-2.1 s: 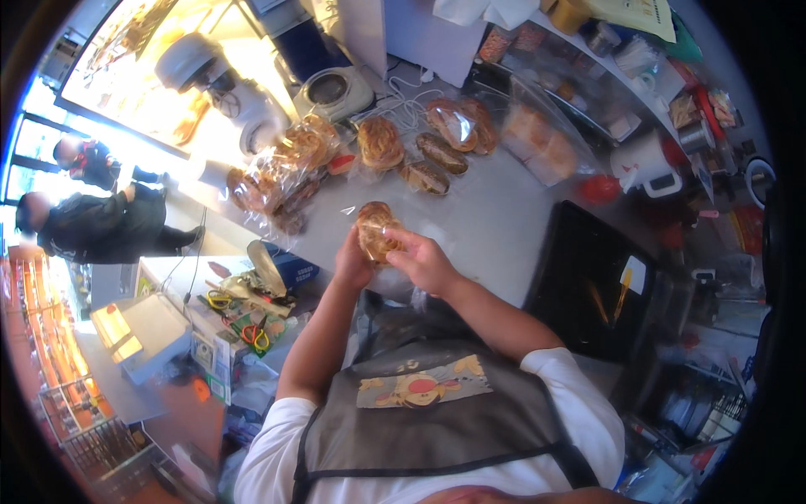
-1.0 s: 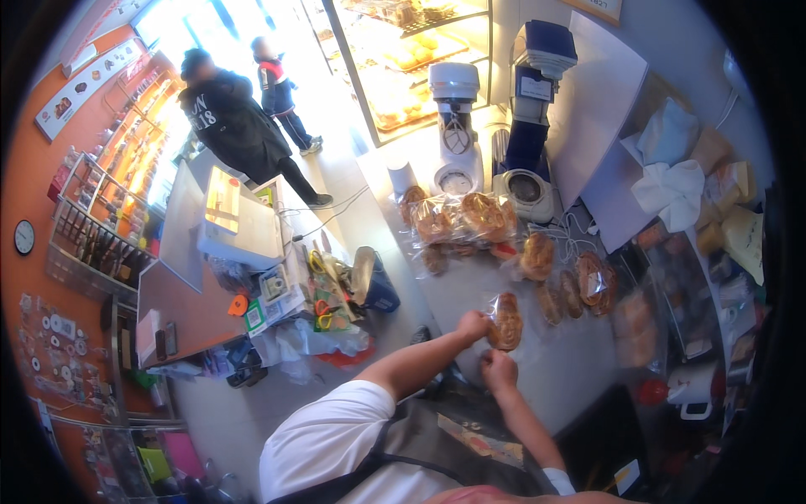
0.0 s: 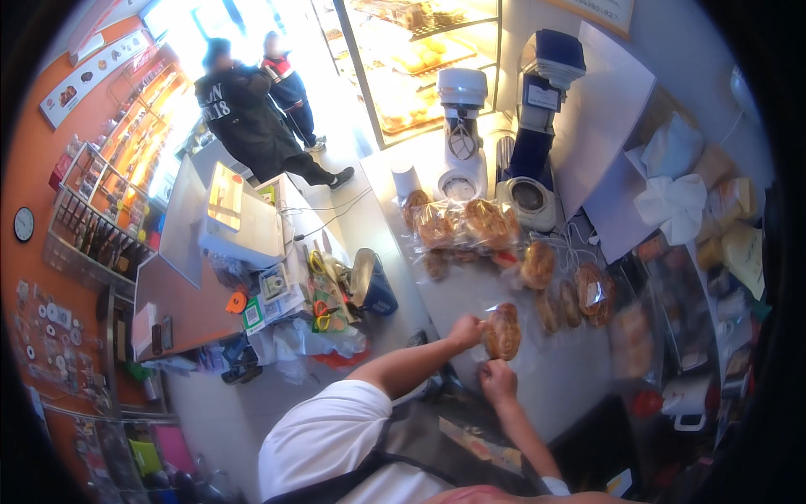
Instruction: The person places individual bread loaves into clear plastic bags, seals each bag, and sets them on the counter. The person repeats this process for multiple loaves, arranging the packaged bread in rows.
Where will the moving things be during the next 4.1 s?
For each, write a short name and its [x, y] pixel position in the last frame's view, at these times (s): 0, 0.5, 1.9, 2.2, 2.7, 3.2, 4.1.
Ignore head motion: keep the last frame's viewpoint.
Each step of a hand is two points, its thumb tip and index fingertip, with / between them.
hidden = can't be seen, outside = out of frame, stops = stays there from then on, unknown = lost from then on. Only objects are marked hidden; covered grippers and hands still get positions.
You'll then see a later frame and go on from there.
left hand: [485, 324]/[481, 329] [482, 354]/[481, 360] [476, 351]/[478, 355] [476, 348]/[476, 354] [474, 349]/[474, 352] [477, 350]/[476, 353] [469, 363]/[468, 350]
right hand: [483, 369]/[486, 370] [485, 370]/[485, 367] [481, 363]/[482, 362] [487, 366]/[488, 365] [476, 363]/[476, 360] [483, 363]/[484, 363] [508, 360]/[513, 358]

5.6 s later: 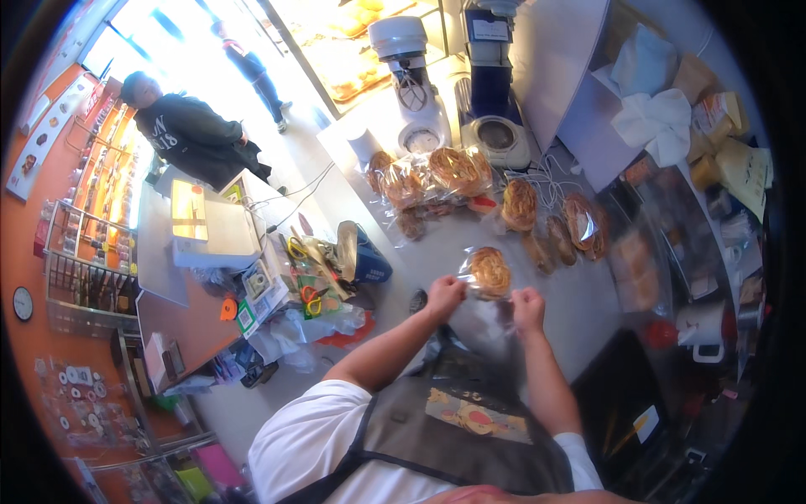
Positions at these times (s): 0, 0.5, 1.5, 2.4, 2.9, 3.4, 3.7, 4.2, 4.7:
bagged golden swirl bread: [487, 271] [486, 260] [510, 184] stops
bagged golden swirl bread: [519, 205] [519, 205] [519, 205] [529, 210] [372, 156] [361, 181] [440, 158] [488, 142] [488, 142]
bagged dark seeded loaf: [538, 251] [538, 251] [538, 251] [538, 251] [538, 251] [538, 251] [538, 251] [538, 251] [514, 261]
left hand: [465, 281]/[460, 289] [458, 271]/[462, 271] [456, 261]/[458, 260] [541, 203]/[541, 211] [343, 181]/[357, 169] [334, 207]/[342, 195] [413, 174]/[420, 171] [453, 228]/[456, 232] [494, 284]/[494, 290]
right hand: [513, 291]/[513, 296] [506, 282]/[505, 284] [534, 226]/[538, 228] [563, 293]/[563, 291] [567, 291]/[566, 288] [551, 293]/[550, 291] [545, 291]/[548, 289] [531, 288]/[532, 286] [498, 305]/[498, 302]

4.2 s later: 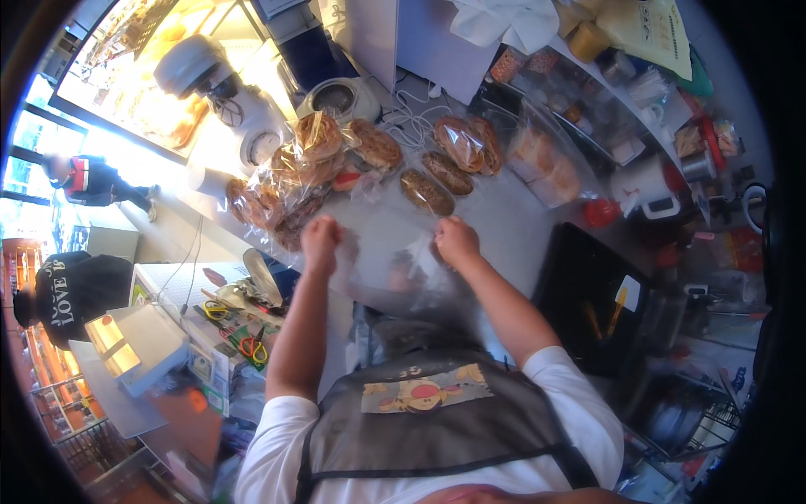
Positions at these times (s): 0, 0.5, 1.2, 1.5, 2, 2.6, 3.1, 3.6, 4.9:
bagged dark seeded loaf: [426, 193] [410, 217] [409, 219] [413, 218] [409, 223] [390, 223] [395, 232] [384, 218] [360, 235]
bagged dark seeded loaf: [447, 173] [447, 173] [447, 173] [447, 173] [447, 173] [447, 173] [447, 173] [447, 173] [435, 219]
left hand: [330, 219]/[336, 222] [401, 249]/[404, 253] [399, 253]/[402, 256] [394, 259]/[400, 260] [391, 265]/[385, 259] [370, 243]/[372, 241] [379, 253]/[385, 258] [372, 247]/[375, 247] [416, 248]/[416, 255]
right hand: [439, 234]/[439, 231] [414, 269]/[413, 265] [416, 266]/[415, 265] [486, 226]/[486, 228] [433, 244]/[437, 238] [425, 225]/[420, 220] [431, 241]/[434, 237] [420, 237]/[417, 229] [428, 270]/[429, 268]

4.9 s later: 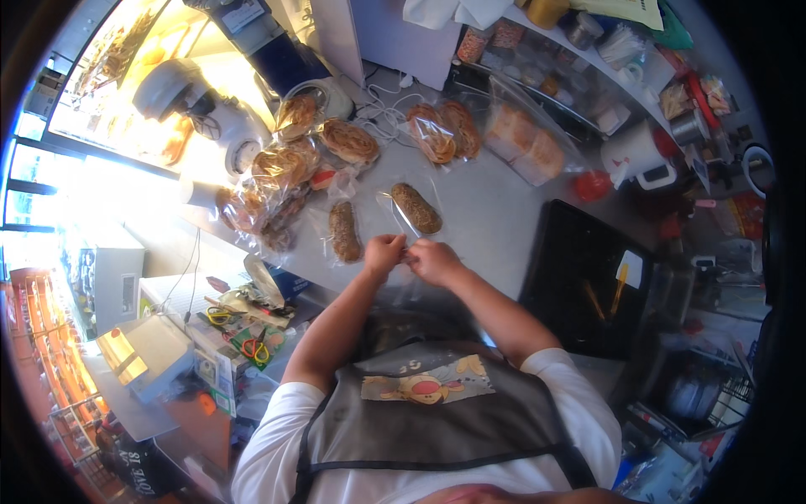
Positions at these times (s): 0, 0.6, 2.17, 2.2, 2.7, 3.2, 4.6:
left hand: [400, 239]/[402, 245] [403, 248]/[399, 244] [395, 248]/[399, 253] [395, 249]/[399, 254] [392, 252]/[396, 252] [393, 250]/[388, 245] [389, 225]/[390, 230]
right hand: [412, 260]/[413, 257] [414, 254]/[415, 251] [442, 248]/[450, 253] [439, 249]/[446, 256] [492, 218]/[491, 218] [437, 232]/[441, 228] [446, 196]/[454, 196]

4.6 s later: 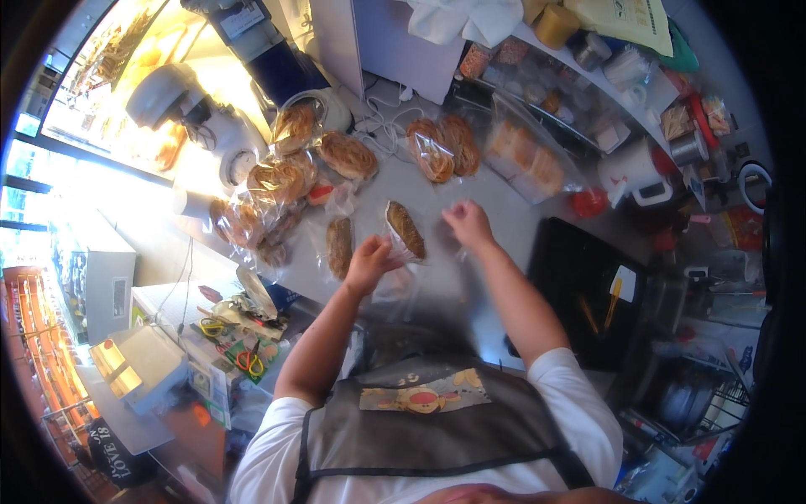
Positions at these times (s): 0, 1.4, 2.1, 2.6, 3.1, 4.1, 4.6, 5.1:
bagged dark seeded loaf: [404, 229] [375, 133] stops
bagged oval twisted bread: [429, 150] [451, 157] [416, 227] [409, 235] [407, 240] [404, 242] [402, 216] [407, 229]
left hand: [387, 243]/[388, 247] [388, 229]/[392, 226] [422, 254]/[419, 261] [402, 271]/[404, 272] [405, 272]/[406, 274] [393, 268]/[389, 262] [369, 219]/[372, 211] [381, 239]/[382, 245]
right hand: [445, 213]/[452, 213] [464, 164]/[460, 147] [428, 275]/[426, 270] [415, 284]/[413, 281] [415, 281]/[413, 280] [432, 254]/[431, 251] [441, 209]/[432, 203] [437, 232]/[437, 228]

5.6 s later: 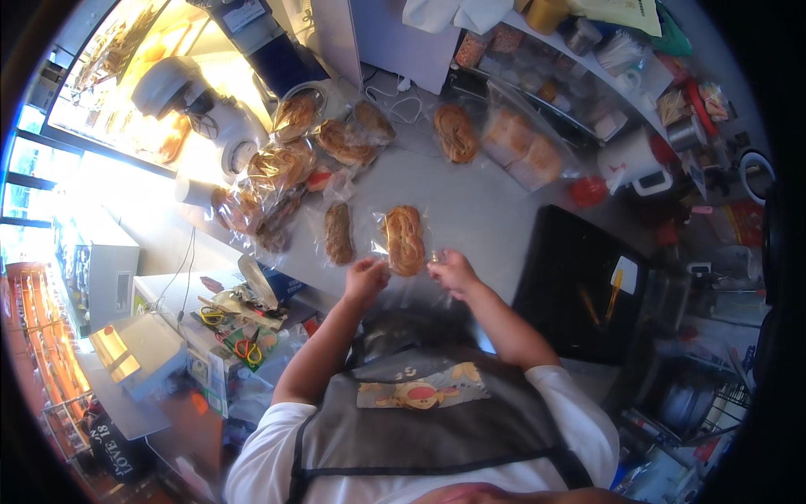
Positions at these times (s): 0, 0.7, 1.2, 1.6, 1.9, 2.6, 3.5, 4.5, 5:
bagged oval twisted bread: [403, 239] [365, 127] [361, 125] [361, 128] [362, 130] [361, 132] [353, 133] stops
bagged oval twisted bread: [455, 132] [455, 132] [455, 132] [455, 132] [455, 132] [455, 132] [455, 132] [453, 137] [441, 178]
left hand: [383, 263]/[384, 266] [337, 159]/[337, 154] [356, 173]/[354, 171] [367, 158]/[376, 164] [370, 157]/[378, 162] [382, 160]/[385, 164] [361, 164]/[365, 165] [447, 165]/[445, 175] [436, 211]/[436, 214]
right hand: [429, 262]/[429, 264] [442, 159]/[445, 159] [409, 142]/[417, 127] [397, 157]/[396, 154] [415, 152]/[414, 143] [408, 148]/[412, 139] [409, 157]/[411, 150] [467, 186]/[472, 187] [456, 221]/[469, 229]

